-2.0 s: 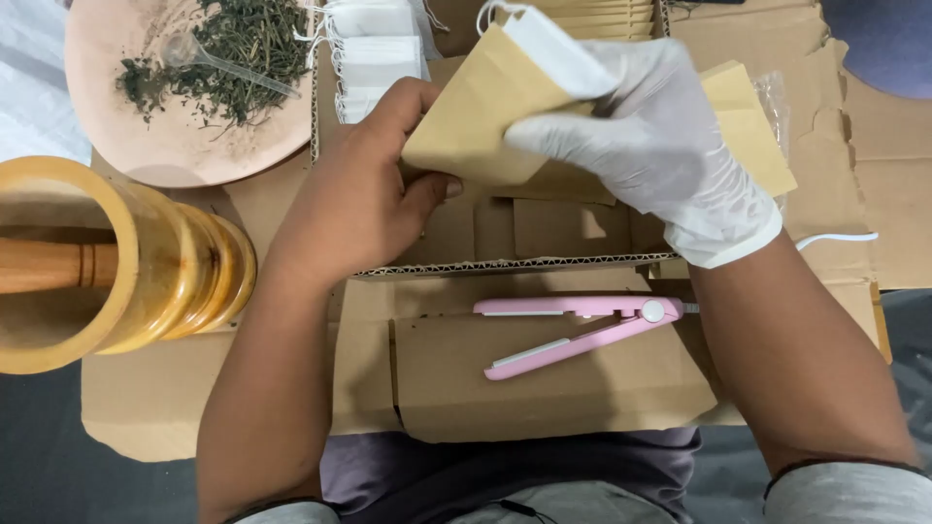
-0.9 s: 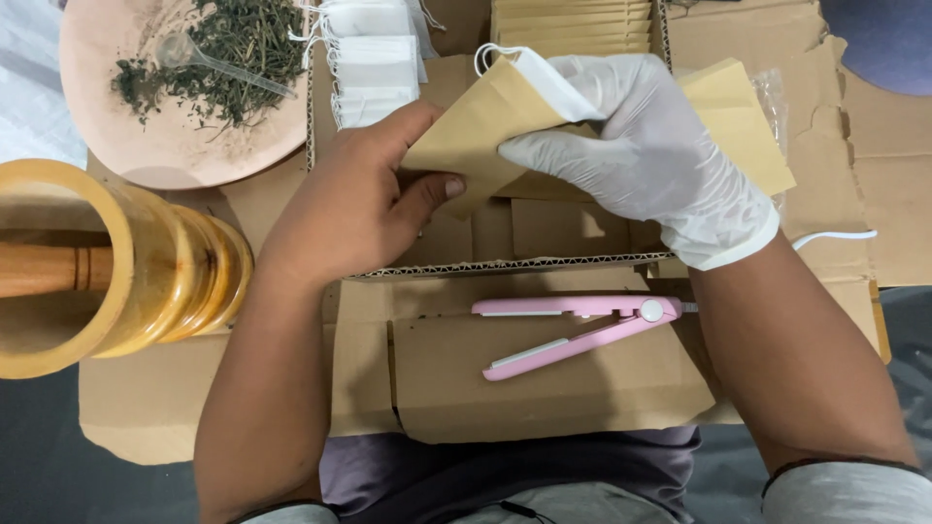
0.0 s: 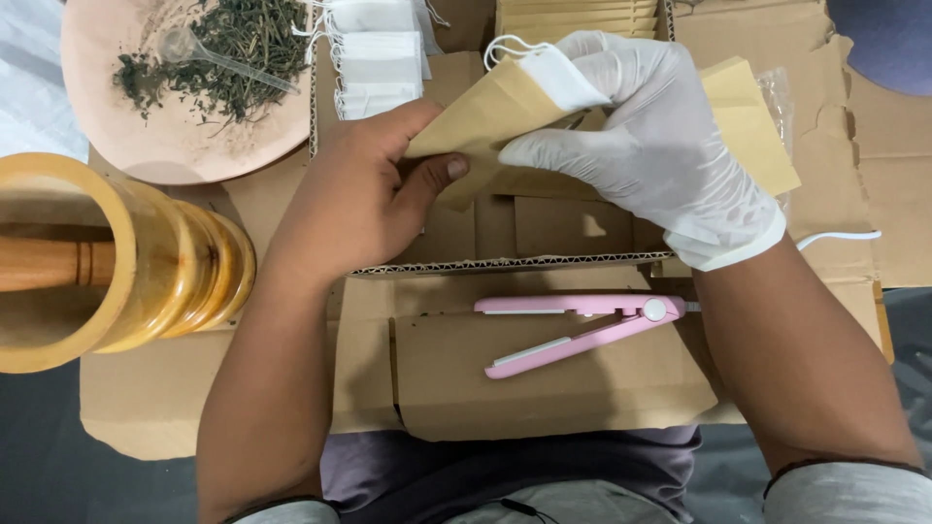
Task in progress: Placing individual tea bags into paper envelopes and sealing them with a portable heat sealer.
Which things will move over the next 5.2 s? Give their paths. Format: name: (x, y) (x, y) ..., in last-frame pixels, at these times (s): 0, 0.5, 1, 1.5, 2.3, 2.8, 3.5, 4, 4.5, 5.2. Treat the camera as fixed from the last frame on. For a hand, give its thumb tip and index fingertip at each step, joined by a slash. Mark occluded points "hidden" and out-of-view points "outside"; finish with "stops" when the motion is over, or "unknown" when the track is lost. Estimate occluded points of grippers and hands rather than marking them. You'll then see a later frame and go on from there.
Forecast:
brown paper envelope: (485, 122) (489, 126) (490, 144) (486, 149) (484, 127) (482, 115) (485, 108) (495, 129) (489, 135) (495, 144)
white tea bag with string: (561, 79) (559, 96) (540, 129) (539, 123) (544, 81) (541, 51) (541, 65) (558, 93) (549, 108) (559, 115)
left hand: (451, 158)/(454, 158) (451, 164)/(454, 161) (459, 169)/(470, 159) (460, 173)/(467, 154) (463, 158)/(465, 142) (458, 149)/(455, 140) (454, 155)/(457, 139) (463, 171)/(485, 143) (466, 166)/(471, 151) (458, 168)/(471, 164)
right hand: (493, 150)/(499, 101) (495, 162)/(480, 124) (500, 189)/(454, 155) (503, 180)/(468, 157) (505, 152)/(474, 127) (491, 144)/(490, 106) (496, 149)/(488, 96) (496, 178)/(481, 131) (495, 185)/(462, 137) (499, 196)/(453, 144)

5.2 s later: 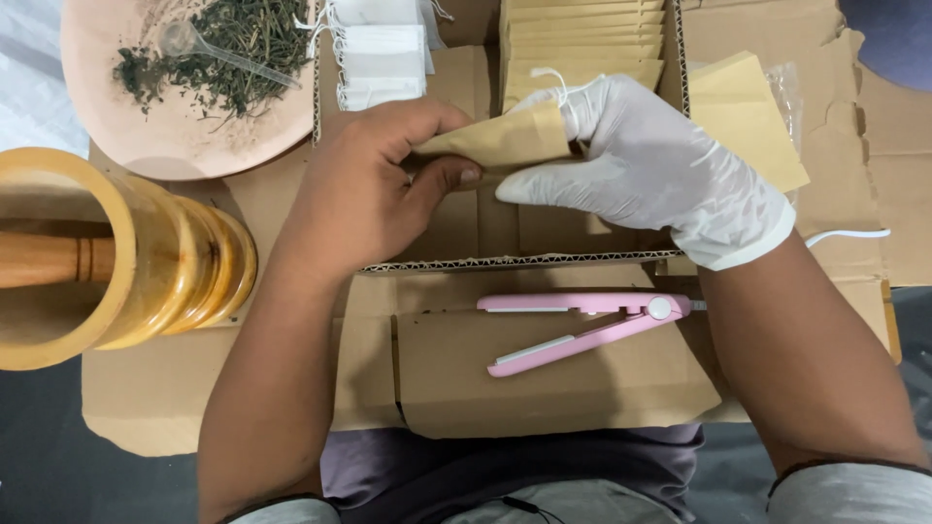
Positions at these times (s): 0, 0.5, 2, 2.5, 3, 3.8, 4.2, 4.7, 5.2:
brown paper envelope: (499, 140) (494, 127) (507, 165) (514, 151) (514, 154) (486, 116) (496, 136) (485, 108) (493, 135)
left hand: (461, 164)/(475, 160) (466, 167)/(471, 154) (450, 203)/(501, 163) (456, 208)/(488, 158) (460, 180)/(487, 147) (468, 142)/(370, 15) (487, 169)/(434, 27) (469, 134)/(361, 7) (482, 164)/(403, 25)
right hand: (503, 193)/(457, 139) (496, 175)/(471, 131) (522, 196)/(467, 185) (504, 183)/(456, 178) (508, 198)/(449, 175) (518, 200)/(483, 144) (527, 230)/(457, 144) (526, 205)/(477, 148) (517, 241)/(457, 166)

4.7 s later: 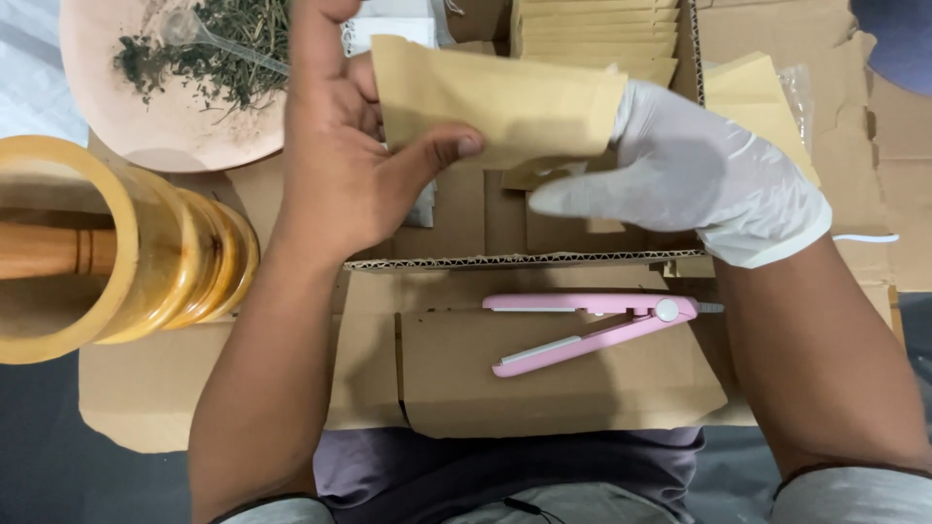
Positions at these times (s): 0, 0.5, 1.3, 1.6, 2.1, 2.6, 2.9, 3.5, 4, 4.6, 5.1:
brown paper envelope: (498, 105) (506, 133) (521, 112) (527, 128) (526, 127) (504, 97) (500, 139) (500, 143) (498, 143) (504, 134) (505, 143)
left hand: (481, 132)/outside (494, 162)/(418, 18) (476, 143)/(462, 123) (482, 150)/(488, 124) (468, 153)/(464, 144) (481, 156)/(463, 123) (493, 164)/(475, 151) (479, 179)/(483, 144) (472, 191)/(503, 114) (496, 158)/(456, 71) (487, 149)/(464, 121)
right hand: (537, 205)/(488, 146) (528, 241)/(468, 164) (535, 156)/(502, 118) (550, 158)/(529, 143) (535, 170)/(472, 142) (538, 105)/(540, 81) (529, 141)/(541, 145) (511, 157)/(536, 125) (519, 152)/(526, 91) (546, 105)/(578, 56) (536, 107)/(538, 21)

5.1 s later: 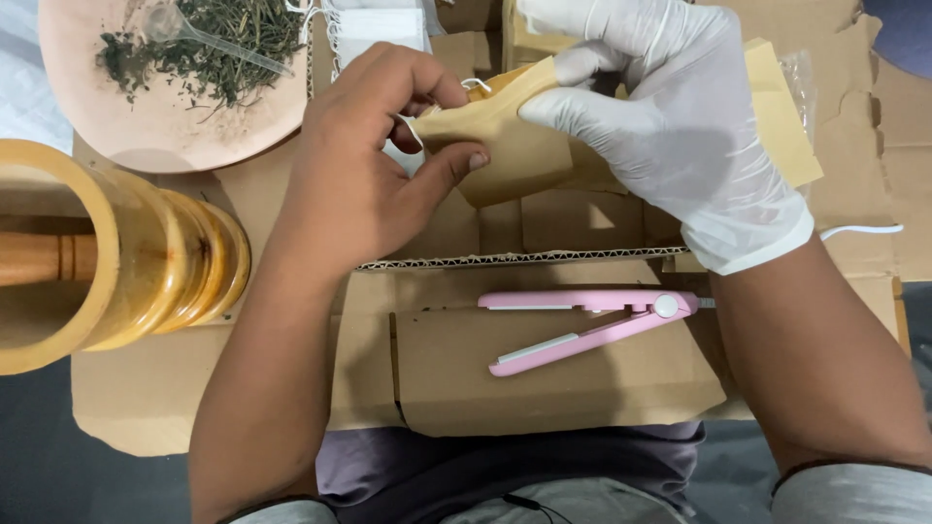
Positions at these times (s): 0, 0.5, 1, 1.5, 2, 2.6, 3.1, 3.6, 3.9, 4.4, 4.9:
brown paper envelope: (498, 137) (501, 139) (507, 132) (511, 154) (491, 108) (482, 85) (502, 105) (508, 129) (500, 131) (502, 111) (508, 114)
left hand: (480, 143)/(455, 115) (483, 122)/(463, 76) (468, 113)/(453, 107) (493, 193)/(466, 170) (480, 153)/(466, 148) (488, 120)/(416, 27) (468, 119)/(432, 66) (487, 145)/(472, 106) (499, 150)/(471, 107) (494, 120)/(451, 80) (480, 112)/(463, 71)
right hand: (530, 98)/(531, 7) (524, 105)/(532, 20) (526, 97)/(537, 18) (523, 119)/(515, 48) (523, 122)/(518, 13) (524, 112)/(506, 16) (507, 140)/(498, 47) (494, 174)/(479, 128) (500, 157)/(475, 121) (499, 139)/(480, 102) (513, 128)/(482, 91)

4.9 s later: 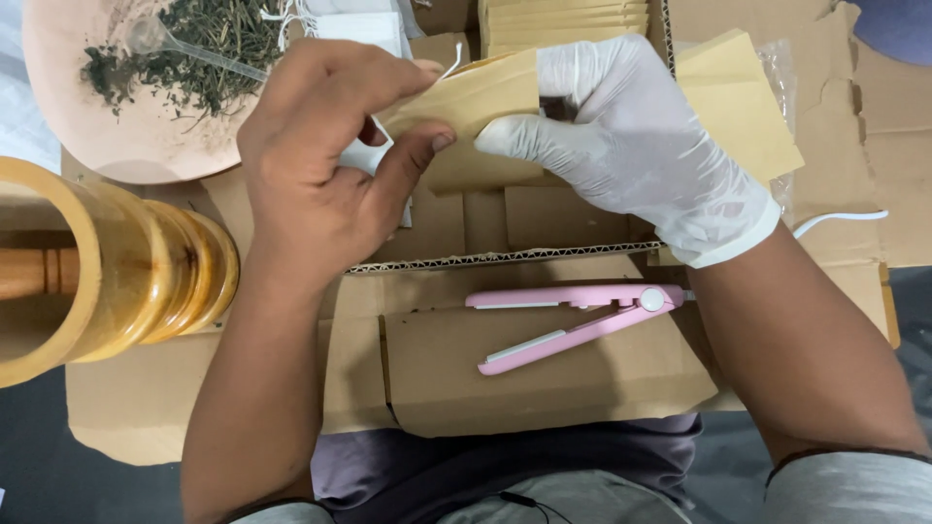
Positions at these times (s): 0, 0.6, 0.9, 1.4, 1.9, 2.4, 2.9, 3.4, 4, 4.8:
brown paper envelope: (473, 116) (477, 123) (473, 139) (470, 138) (473, 138) (456, 128) (451, 107) (450, 96) (469, 143) (474, 121)
left hand: (445, 115)/(425, 76) (441, 111)/(424, 88) (428, 102)/(429, 96) (415, 90)/(424, 101) (454, 152)/(438, 130) (459, 136)/(424, 84) (426, 111)/(389, 53) (420, 111)/(368, 53) (430, 123)/(419, 133) (425, 113)/(416, 81)
right hand: (478, 130)/(447, 94) (474, 137)/(448, 90) (477, 145)/(443, 101) (475, 147)/(448, 108) (475, 156)/(442, 124) (473, 139)/(447, 117) (493, 92)/(482, 116) (497, 95)/outside (514, 77)/outside (524, 57)/(527, 95)

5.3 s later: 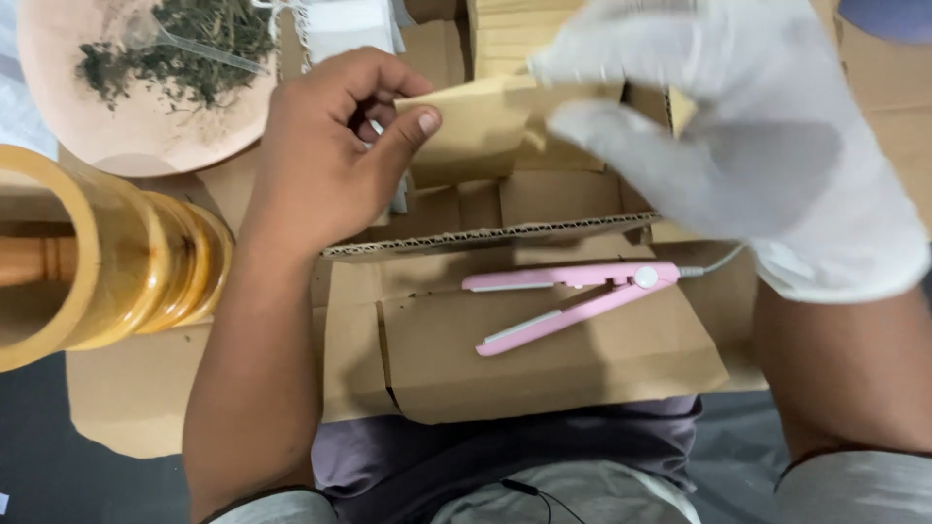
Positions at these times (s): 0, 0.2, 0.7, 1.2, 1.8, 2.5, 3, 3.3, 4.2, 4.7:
brown paper envelope: (473, 128) (467, 129) (467, 138) (472, 142) (464, 136) (454, 145) (447, 135) (442, 138) (441, 114) (435, 120)
pink portable heat sealer: (574, 293) (574, 293) (553, 301) (605, 318) (554, 40) (522, 55) (527, 52) (522, 54) (527, 67) (523, 64)
left hand: (429, 110)/(423, 111) (432, 114)/(422, 107) (433, 117)/(426, 108) (434, 121)/(425, 118) (428, 129)/(421, 104) (431, 123)/(422, 95) (424, 107)/(423, 91) (408, 123)/(417, 87) (404, 113)/(409, 93) (410, 119)/(397, 74)
right hand: (555, 109)/(547, 59) (579, 253)/(560, 217) (550, 330)/(549, 285) (577, 329)/(515, 345) (441, 96)/outside (438, 103)/(481, 5) (443, 102)/outside (448, 116)/outside (457, 118)/(490, 16) (453, 119)/(486, 25)

